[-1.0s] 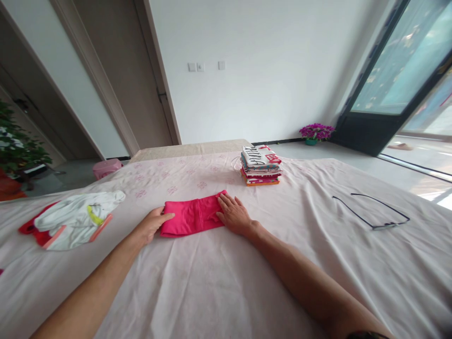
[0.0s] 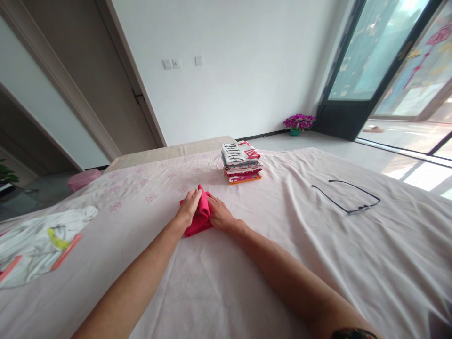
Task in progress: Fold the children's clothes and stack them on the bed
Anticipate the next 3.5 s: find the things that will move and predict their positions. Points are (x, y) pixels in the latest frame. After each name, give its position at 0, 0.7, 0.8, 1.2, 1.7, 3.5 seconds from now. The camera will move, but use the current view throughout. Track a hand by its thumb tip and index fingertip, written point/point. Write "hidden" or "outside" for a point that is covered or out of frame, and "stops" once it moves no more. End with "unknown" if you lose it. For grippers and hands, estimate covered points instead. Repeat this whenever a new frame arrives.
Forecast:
left hand: (202, 191)/(204, 191) (190, 230)/(198, 218) (185, 230)/(196, 221) (187, 222)/(193, 220) (195, 209)/(196, 199) (158, 240)/(164, 225)
right hand: (206, 212)/(199, 198) (212, 203)/(213, 192) (211, 205)/(212, 193) (214, 198)/(214, 189) (200, 208)/(201, 195) (201, 206)/(204, 207)

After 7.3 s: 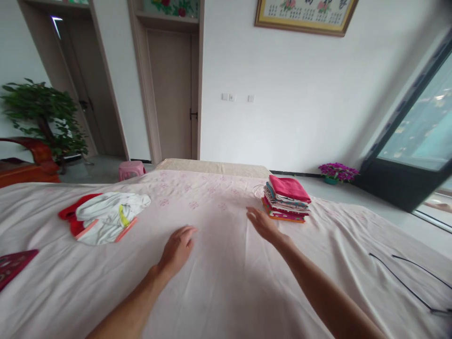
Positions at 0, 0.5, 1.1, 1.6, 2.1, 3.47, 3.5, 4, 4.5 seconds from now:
white printed tank top with yellow-green trim: (120, 206) (120, 206) (175, 223) (195, 243) (197, 245) (212, 252) (212, 251) (200, 228) (199, 186)
right hand: (250, 213)/(247, 208) (241, 238)/(238, 229) (244, 238)/(240, 230) (243, 236)/(240, 232) (241, 236)/(235, 232) (252, 225)/(248, 221) (247, 228)/(243, 222) (262, 201)/(258, 200) (260, 163)/(261, 160)

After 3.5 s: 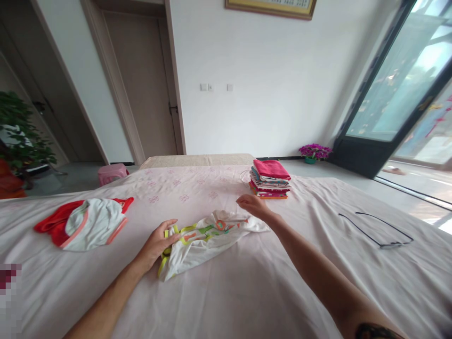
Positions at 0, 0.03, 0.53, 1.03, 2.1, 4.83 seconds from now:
white printed tank top with yellow-green trim: (208, 239) (208, 238) (196, 217) (189, 177) (199, 227) (220, 182)
left hand: (181, 233)/(177, 222) (180, 233)/(178, 224) (144, 207)/(142, 201) (139, 149)/(136, 148) (166, 228)/(165, 230) (223, 209)/(212, 194)
right hand: (241, 205)/(237, 203) (236, 209)/(233, 204) (246, 182)/(243, 181) (242, 147)/(243, 144) (242, 200)/(238, 200) (241, 136)/(235, 137)

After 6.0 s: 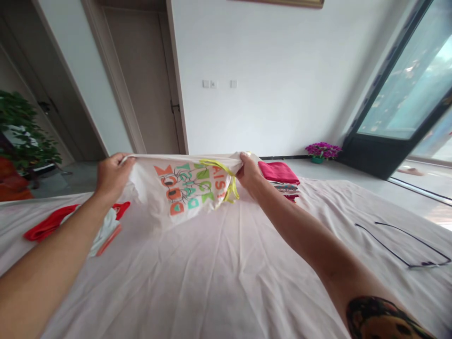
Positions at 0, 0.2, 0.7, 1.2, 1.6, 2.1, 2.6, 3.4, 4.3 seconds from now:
white printed tank top with yellow-green trim: (185, 190) (188, 167) (199, 215) (199, 225) (197, 225) stops
left hand: (136, 155)/(134, 158) (131, 168)/(132, 164) (148, 248)/(156, 246) (145, 272)/(139, 280) (147, 266)/(147, 267) (145, 272)/(143, 272) (149, 273)/(140, 281) (180, 207)/(177, 199) (172, 223)/(169, 212)
right hand: (241, 153)/(240, 154) (247, 158)/(246, 159) (244, 217)/(250, 216) (259, 223)/(260, 216) (236, 246)/(233, 242) (238, 246)/(235, 243) (247, 236)/(239, 240) (227, 224)/(226, 210) (232, 223)/(232, 209)

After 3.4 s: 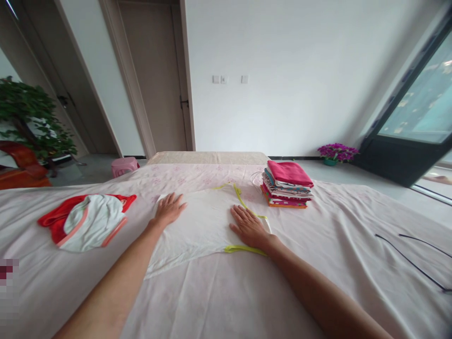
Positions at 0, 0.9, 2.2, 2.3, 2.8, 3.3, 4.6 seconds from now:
left hand: (185, 204)/(181, 196) (176, 220)/(174, 208) (190, 253)/(194, 234) (190, 252)/(195, 234) (190, 253)/(194, 234) (190, 252)/(194, 234) (183, 268)/(184, 256)
right hand: (232, 225)/(232, 210) (238, 224)/(238, 210) (268, 226)/(267, 227) (263, 230)/(264, 226) (258, 223)/(257, 216) (246, 234)/(244, 224) (256, 238)/(249, 235)

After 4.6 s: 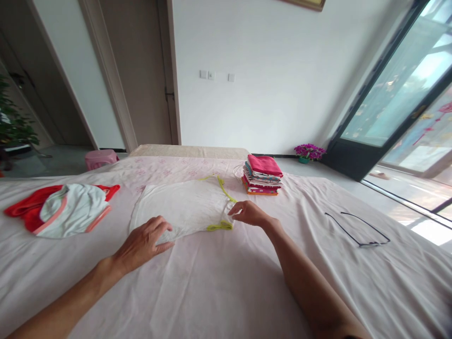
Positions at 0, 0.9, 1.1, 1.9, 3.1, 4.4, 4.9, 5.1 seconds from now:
white printed tank top with yellow-green trim: (185, 207) (182, 200) (183, 199) (183, 198) (190, 210) (193, 214) stops
left hand: (171, 242)/(171, 233) (143, 210)/(143, 212) (147, 201)/(147, 202) (144, 222)/(152, 219) (177, 224)/(178, 210) (182, 202)/(183, 192) (168, 198)/(164, 189) (167, 198)/(164, 190)
right hand: (234, 217)/(229, 215) (223, 196)/(225, 201) (220, 190)/(222, 195) (228, 203)/(221, 202) (211, 220)/(207, 205) (207, 199)/(209, 189) (230, 182)/(231, 185) (226, 183)/(229, 183)

